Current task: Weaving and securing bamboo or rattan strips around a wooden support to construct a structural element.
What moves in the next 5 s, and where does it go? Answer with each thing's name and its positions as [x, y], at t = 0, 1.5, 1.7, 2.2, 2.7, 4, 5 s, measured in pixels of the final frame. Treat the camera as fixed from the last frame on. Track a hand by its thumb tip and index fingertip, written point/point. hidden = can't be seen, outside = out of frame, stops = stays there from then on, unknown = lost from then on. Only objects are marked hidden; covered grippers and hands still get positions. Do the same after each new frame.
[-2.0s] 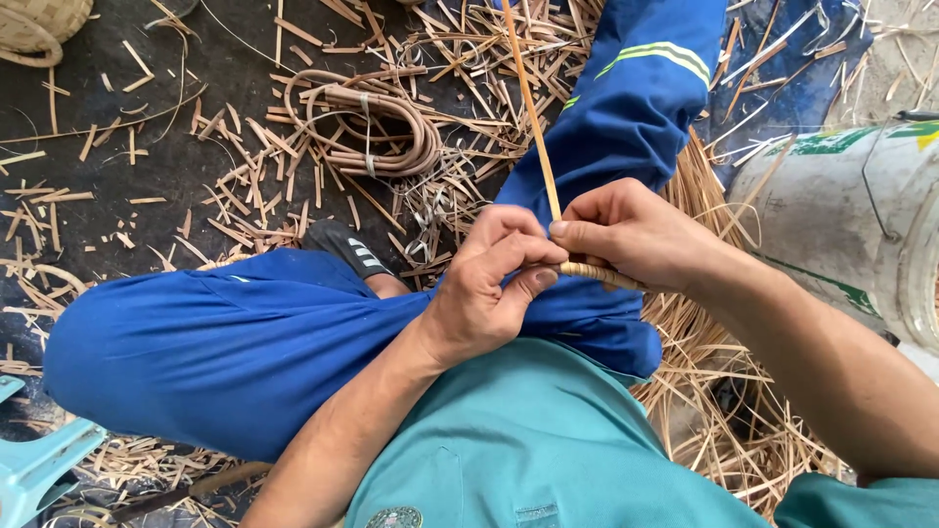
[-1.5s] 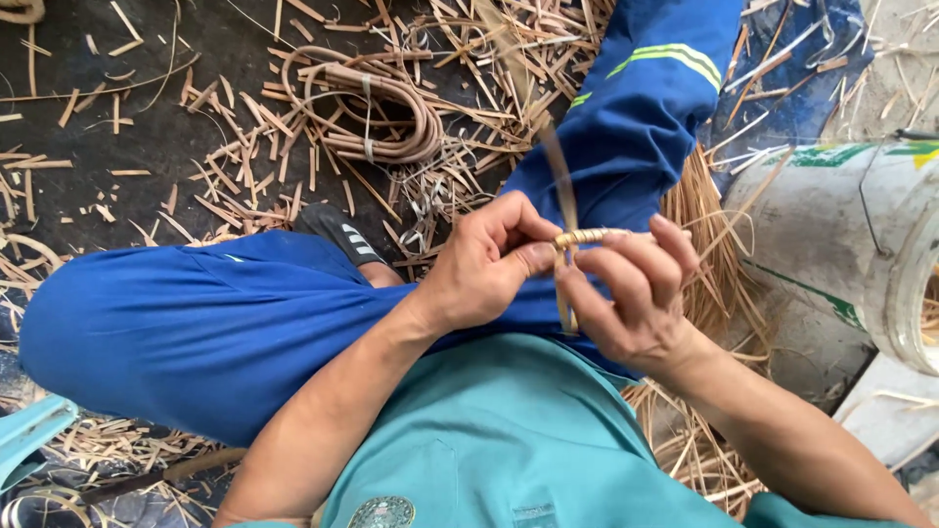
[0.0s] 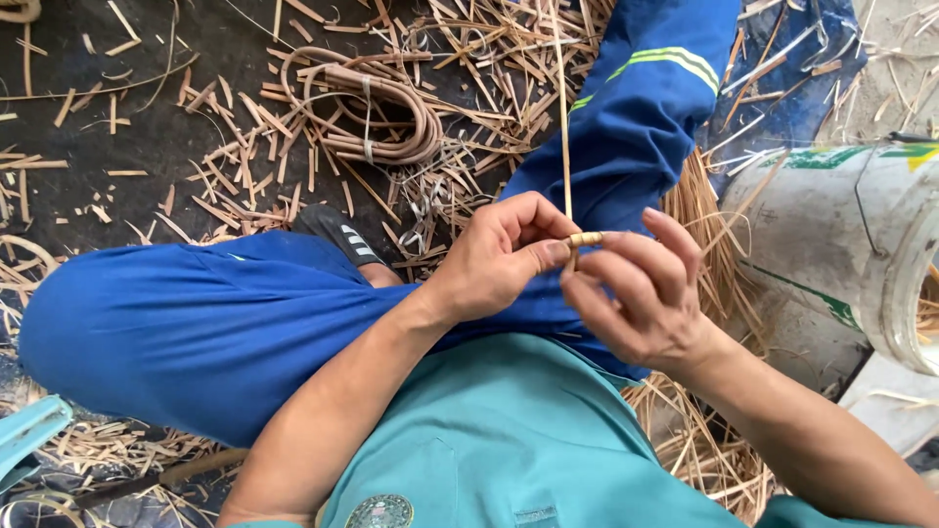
U-shaped rattan rod: [578, 239] hidden [627, 268] [614, 254] [597, 232] [527, 268] [468, 255]
thin flat rattan strip: [563, 132] [607, 406] [690, 361] [589, 123] [561, 180] [671, 219] [473, 300]
left hand: [567, 244]/[574, 236] [590, 265]/[605, 256] [601, 281]/[607, 262] [596, 254]/[605, 236] [578, 260]/[591, 240] [510, 286]/[515, 260] [444, 263]/[459, 248]
right hand: [572, 275]/[567, 277] [592, 295]/[589, 269] [605, 237]/[616, 244] [607, 204]/[610, 234] [590, 278]/[595, 253] [529, 308]/[517, 296] [512, 363]/[496, 329]

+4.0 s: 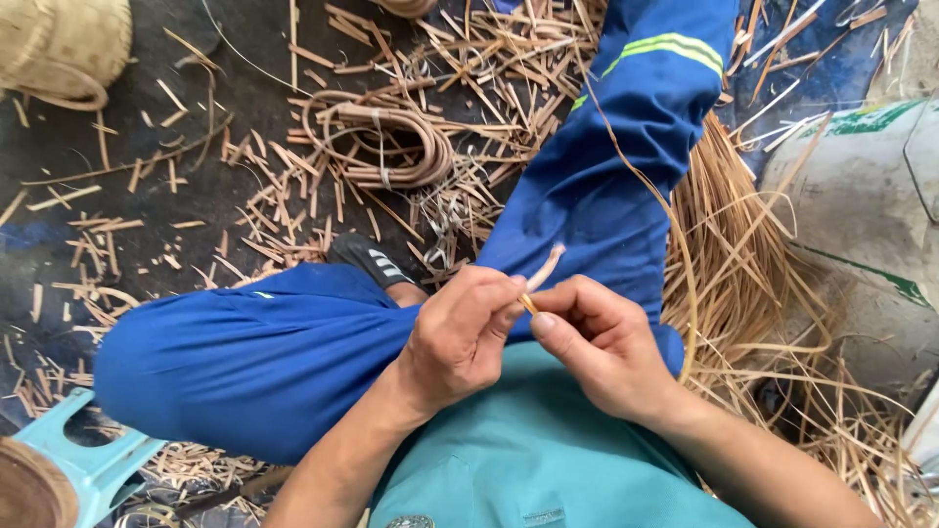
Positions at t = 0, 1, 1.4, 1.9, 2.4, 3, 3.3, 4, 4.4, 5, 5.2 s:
U-shaped rattan rod: [531, 285] [472, 277] [456, 273] [457, 397] [456, 281] [437, 281] [452, 307] [439, 305] [445, 304] [442, 319] [434, 312]
thin flat rattan strip: [675, 227] [480, 318] [489, 320] [593, 391] [465, 297] [451, 324] [459, 268] [553, 318] [626, 358] [441, 329] [444, 332]
left hand: [517, 303]/[518, 278] [449, 285]/[463, 270] [425, 282]/[441, 268] [443, 292]/[450, 279] [427, 291]/[438, 277] [415, 286]/[417, 270] [430, 306]/[434, 293] [422, 308]/[426, 295] [421, 308]/[425, 295] [419, 320]/[422, 309] [419, 317]/[425, 306]
right hand: [542, 322]/[531, 312] [522, 377]/[504, 345] [518, 341]/[510, 350] [494, 305]/[476, 293] [492, 312]/[493, 313] [493, 376]/[476, 349] [472, 243]/[478, 251] [484, 297]/[482, 296] [491, 378]/[470, 350] [483, 373]/[455, 347] [490, 389]/[467, 358]

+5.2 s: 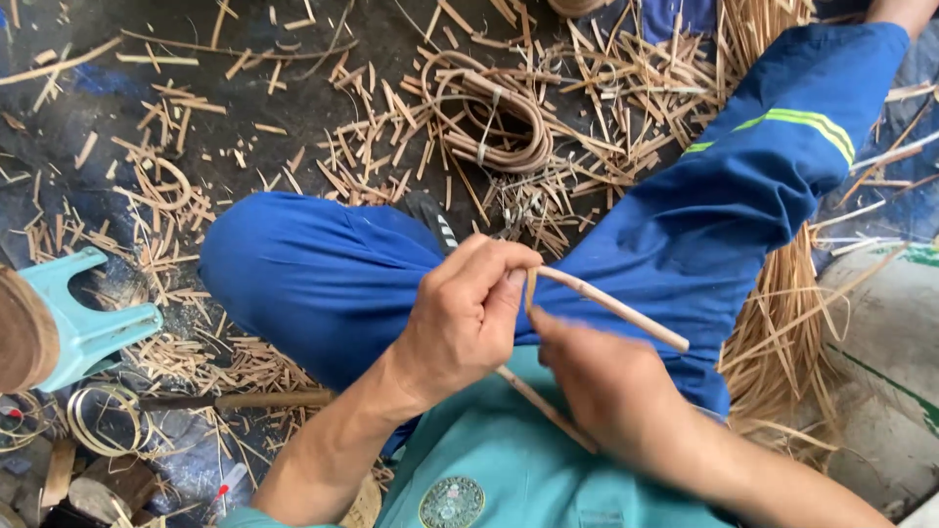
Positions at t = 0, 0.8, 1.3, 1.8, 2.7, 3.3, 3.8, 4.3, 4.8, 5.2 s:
U-shaped rattan rod: [538, 270] [550, 286] [543, 268] [529, 273] [521, 280] [522, 281] [482, 343] [456, 203] [465, 175] [371, 193]
thin flat rattan strip: [530, 293] [554, 258] [536, 302] [544, 284] [526, 308] [534, 262] [641, 58] [486, 120] [467, 36] [328, 122]
left hand: [519, 270]/[532, 260] [526, 286]/[538, 278] [522, 265]/[532, 253] [513, 278]/[528, 262] [507, 285]/[524, 268] [511, 290]/[514, 274] [521, 280]/[534, 275] [464, 199]/[467, 188] [456, 177]/[453, 160] [362, 196]/[353, 185]
right hand: [549, 363]/[535, 326] [567, 259]/[565, 256] [543, 342]/[539, 313] [570, 319]/[569, 305] [531, 347]/[537, 350] [544, 254]/[552, 245] [564, 224]/[549, 196] unknown

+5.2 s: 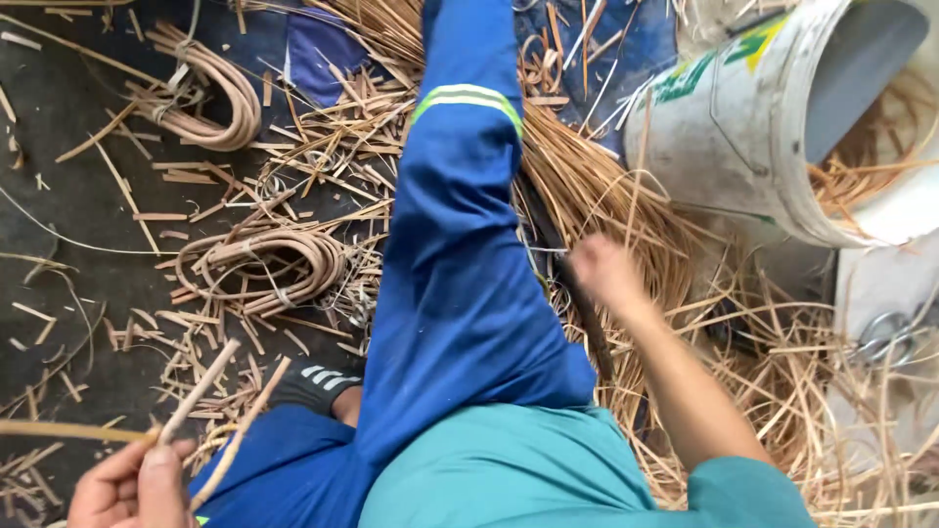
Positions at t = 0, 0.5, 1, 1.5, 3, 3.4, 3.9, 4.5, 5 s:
U-shaped rattan rod: [170, 437] [232, 394] [232, 383] [253, 417] outside outside [293, 510] [301, 475] [299, 482]
thin flat rattan strip: [66, 430] [100, 326] [211, 269] [240, 338] outside [198, 525] [328, 456] [343, 454] [304, 442]
left hand: [158, 452]/[149, 444] [220, 398]/[215, 383] [219, 393]/[225, 375] [238, 425]/[255, 401] outside outside [314, 507]/[301, 498] [312, 481]/[301, 470] [317, 481]/[307, 475]
right hand: [577, 251]/[580, 249] [513, 316]/[519, 301] [576, 301]/[586, 294] [406, 360]/[375, 285] [649, 144]/[656, 146] [440, 294]/[394, 270] [334, 404]/[329, 408] [337, 429]/[356, 436] [286, 401]/[297, 428]

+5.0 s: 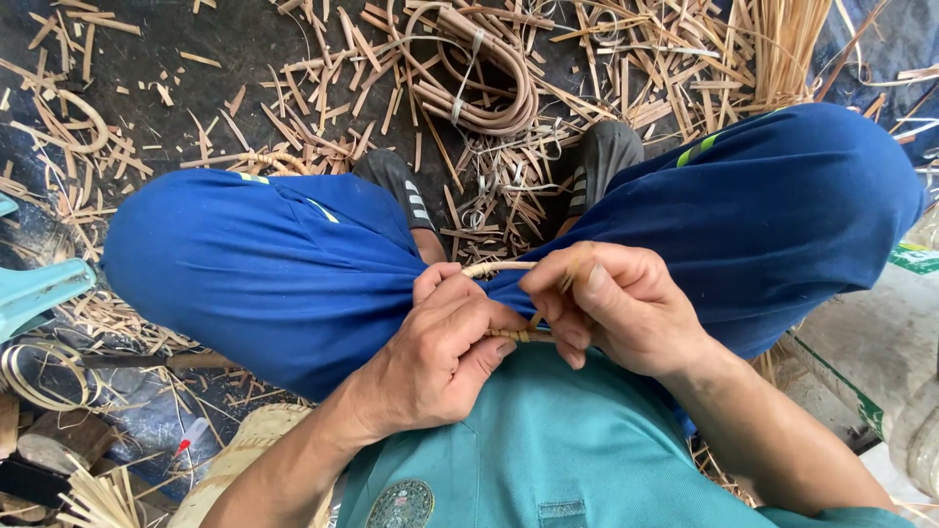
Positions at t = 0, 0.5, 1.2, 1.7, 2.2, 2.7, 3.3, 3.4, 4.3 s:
U-shaped rattan rod: [493, 333] [489, 331] [493, 328] [504, 333] [496, 267] stops
thin flat rattan strip: [543, 311] [548, 321] [541, 342] [551, 351] [552, 356] [558, 359] [558, 343] [559, 345] [537, 342]
left hand: [507, 344]/[513, 336] [502, 343]/[514, 329] [512, 347]/[528, 319] [527, 346]/[541, 303] [531, 342]/[542, 324] [535, 347]/[547, 325] [532, 345]/[549, 325] [533, 345]/[552, 324] [523, 342]/[543, 320]
right hand: [586, 274]/[545, 294] [574, 310]/[581, 326] [549, 318]/[563, 335] [549, 323]/[554, 335] [566, 312]/[547, 324] [559, 327]/[553, 343] [558, 365]/[576, 358] [562, 368]/[579, 362] [556, 371]/[543, 319]

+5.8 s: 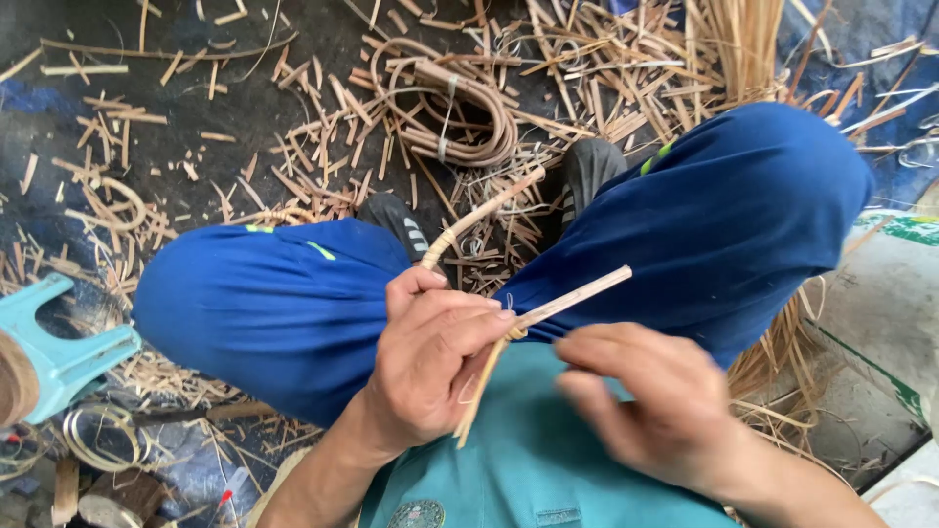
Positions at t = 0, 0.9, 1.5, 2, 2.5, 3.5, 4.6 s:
U-shaped rattan rod: [477, 315] [505, 312] [462, 256] [465, 263] [455, 252] [503, 301] [484, 410]
thin flat rattan strip: [483, 384] [504, 369] [492, 387] [494, 384] [498, 375] [519, 367] [481, 380]
left hand: [505, 336]/[503, 319] [529, 334]/[532, 313] [516, 341]/[528, 317] [541, 344]/[526, 331] [541, 332]/[528, 298] [529, 323]/[537, 290] [464, 399]/[482, 367]
right hand: [565, 365]/[574, 338] [549, 335]/[564, 327] [548, 322]/[544, 298] [548, 323]/[548, 310] [540, 330]/[550, 314] [559, 307]/[564, 300] [497, 361]/[503, 364]

